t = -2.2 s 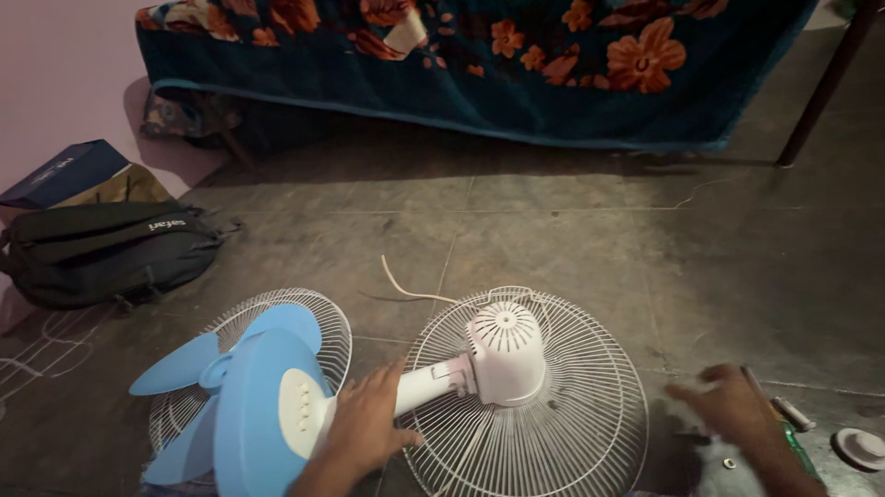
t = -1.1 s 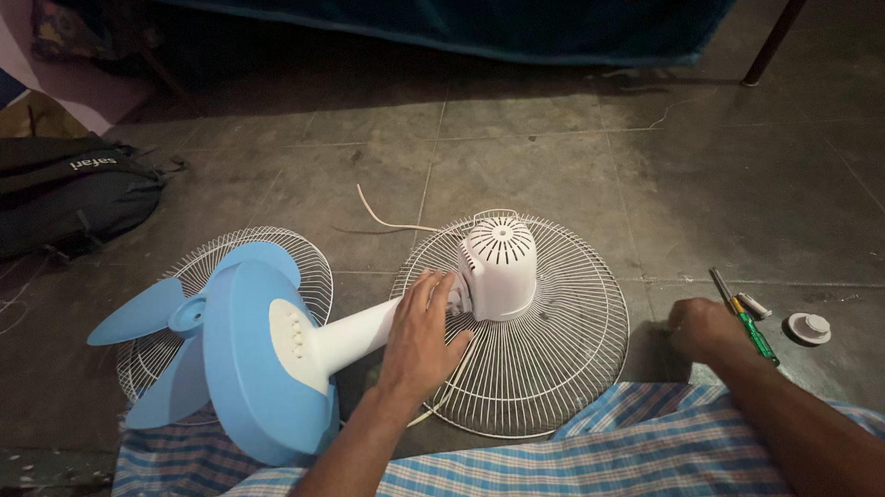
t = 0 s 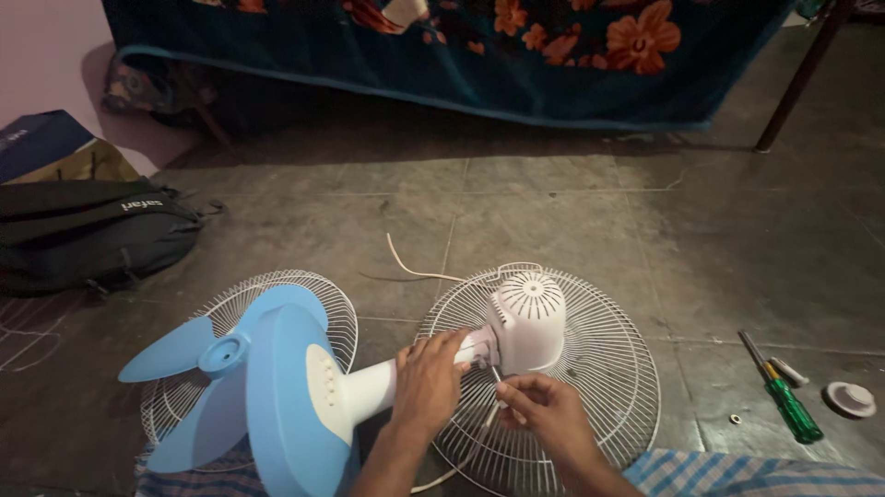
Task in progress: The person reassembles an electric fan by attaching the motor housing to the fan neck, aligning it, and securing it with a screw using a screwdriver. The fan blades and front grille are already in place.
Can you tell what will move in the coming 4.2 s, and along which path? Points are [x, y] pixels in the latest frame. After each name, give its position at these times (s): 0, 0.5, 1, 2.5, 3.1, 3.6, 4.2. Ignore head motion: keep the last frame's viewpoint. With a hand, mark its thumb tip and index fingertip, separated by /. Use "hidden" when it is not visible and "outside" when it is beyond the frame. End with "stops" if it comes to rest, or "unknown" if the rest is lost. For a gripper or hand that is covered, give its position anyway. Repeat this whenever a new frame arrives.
metal screw with white knob: [499, 382] [477, 369] [478, 365] [486, 369] [484, 369] [483, 371] [488, 375]
left hand: [464, 366]/[465, 328] [463, 364]/[463, 328] [460, 365]/[460, 329] [465, 362]/[465, 329] [465, 345]/[458, 328] [469, 334]/[447, 351] [469, 335]/[455, 349]
right hand: [503, 388]/[500, 389] [478, 377]/[483, 375] [481, 372]/[479, 377] [488, 383]/[498, 382] [480, 382]/[498, 373] [503, 370]/[476, 381] [510, 370]/[484, 388]

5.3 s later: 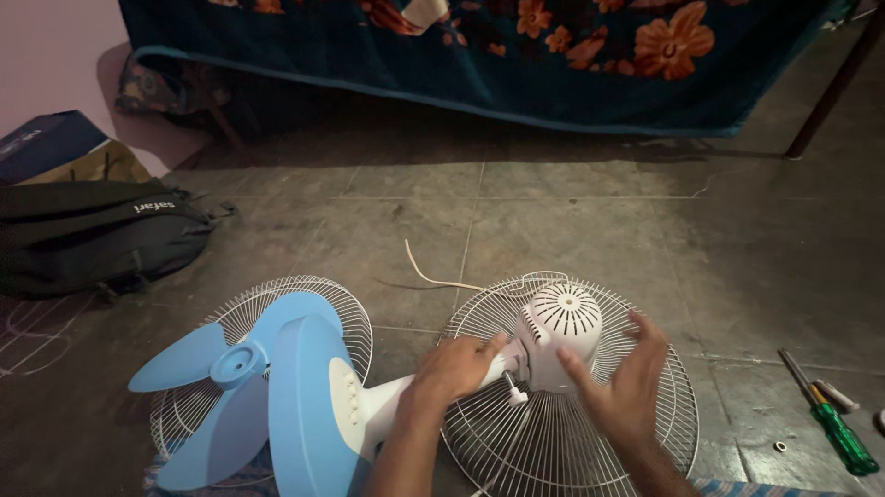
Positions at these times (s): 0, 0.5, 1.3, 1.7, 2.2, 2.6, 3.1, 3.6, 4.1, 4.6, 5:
blue and white table fan body: [431, 391] [429, 388] [426, 391] [435, 384] [430, 386] [435, 380] [433, 383] [446, 370] [434, 385] [433, 393] [427, 387]
left hand: [496, 340]/[471, 365] [472, 340]/[461, 360] [511, 431]/[478, 340] [444, 399]/[442, 368] [446, 389]/[443, 364] [474, 390]/[474, 350] [459, 407]/[454, 370] [464, 394]/[458, 379] [496, 383]/[484, 355] [498, 354]/[473, 381] [492, 350]/[478, 375]
right hand: [562, 352]/[633, 314] [540, 335]/[566, 283] [531, 350]/[580, 286] [499, 414]/[534, 374] [458, 396]/[524, 350] [490, 394]/[524, 354] [550, 370]/[586, 294] [550, 376]/[584, 293] [557, 382]/[587, 287] [558, 389]/[589, 297] [503, 415]/[525, 380]

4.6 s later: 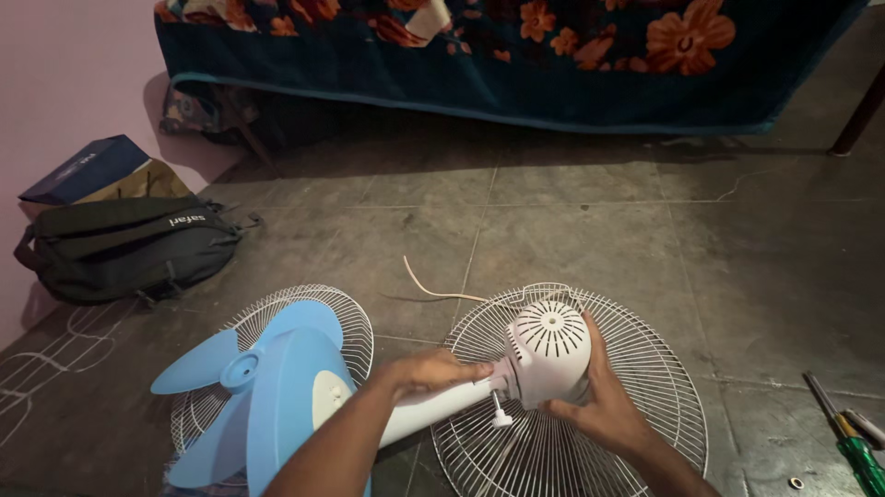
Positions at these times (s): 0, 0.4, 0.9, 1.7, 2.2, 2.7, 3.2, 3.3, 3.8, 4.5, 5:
left hand: [490, 368]/[470, 393] [485, 363]/[475, 387] [485, 365]/[468, 392] [485, 367]/[463, 392] [486, 366]/[467, 391] [484, 367]/[477, 374] [487, 370]/[479, 362] stops
right hand: [547, 409]/[587, 311] [488, 434]/[515, 397] [523, 395]/[504, 413] [496, 414]/[499, 419] [503, 408]/[504, 421] [501, 393]/[492, 406] [499, 405]/[502, 411] [508, 403]/[495, 418] [493, 405]/[508, 402] [507, 403]/[501, 416] [521, 406]/[486, 422]

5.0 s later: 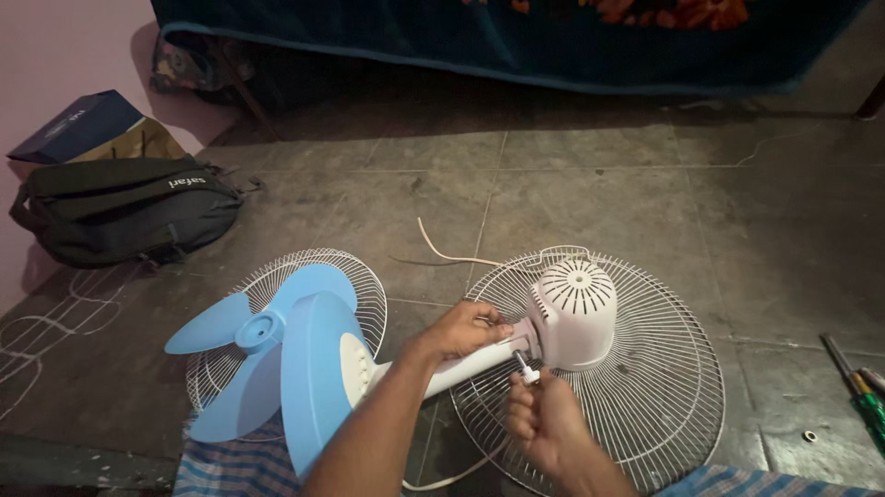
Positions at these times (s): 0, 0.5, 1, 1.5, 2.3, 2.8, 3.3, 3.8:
left hand: [508, 334]/[504, 333] [490, 382]/[503, 315] [498, 369]/[503, 327] stops
right hand: [544, 373]/[509, 388] [518, 366]/[525, 369] [522, 366]/[519, 379] [528, 364]/[507, 375] [537, 360]/[525, 381] stops

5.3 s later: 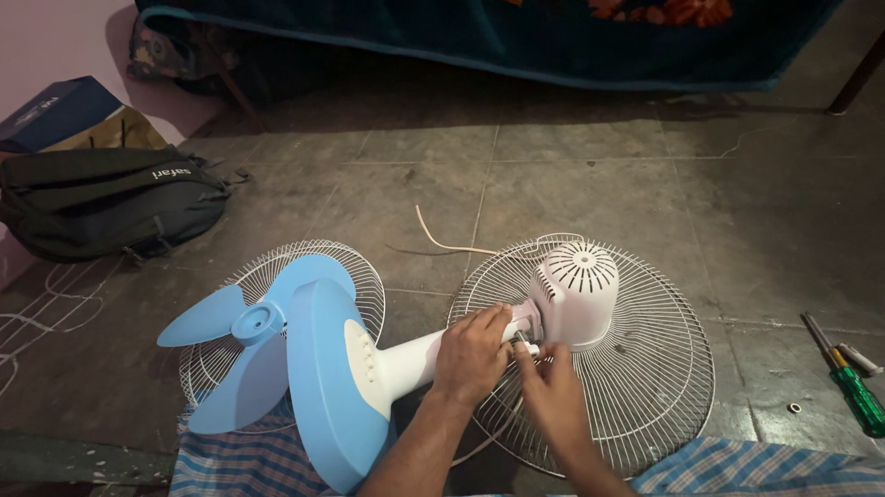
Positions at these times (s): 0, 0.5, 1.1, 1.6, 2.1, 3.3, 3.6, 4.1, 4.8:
left hand: [507, 346]/[508, 308] [509, 344]/[511, 309] [514, 321]/[498, 312] [516, 309]/[515, 299] stops
right hand: [529, 342]/[532, 360] [525, 342]/[534, 355] [532, 333]/[546, 338] [549, 332]/[525, 357] [538, 337]/[533, 355] [532, 340]/[543, 349] [549, 332]/[522, 359] [551, 326]/[533, 354] [519, 345]/[544, 341]

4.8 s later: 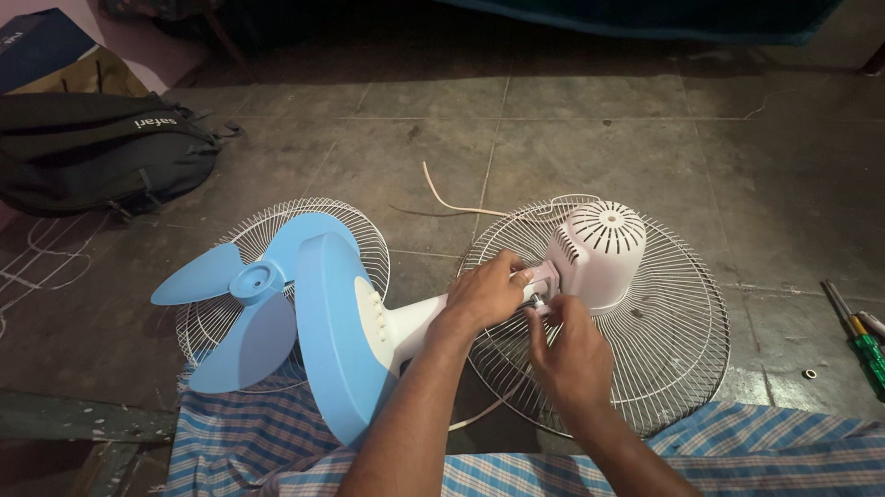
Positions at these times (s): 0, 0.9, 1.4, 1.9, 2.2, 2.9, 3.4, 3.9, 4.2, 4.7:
right hand: [530, 313]/[555, 309] [553, 301]/[524, 321] [560, 298]/[531, 320] [556, 299]/[521, 323] [537, 303]/[537, 322] [555, 296]/[524, 321] [549, 292]/[518, 319] [531, 306]/[550, 306] [552, 288]/[525, 306] [536, 296]/[537, 317]

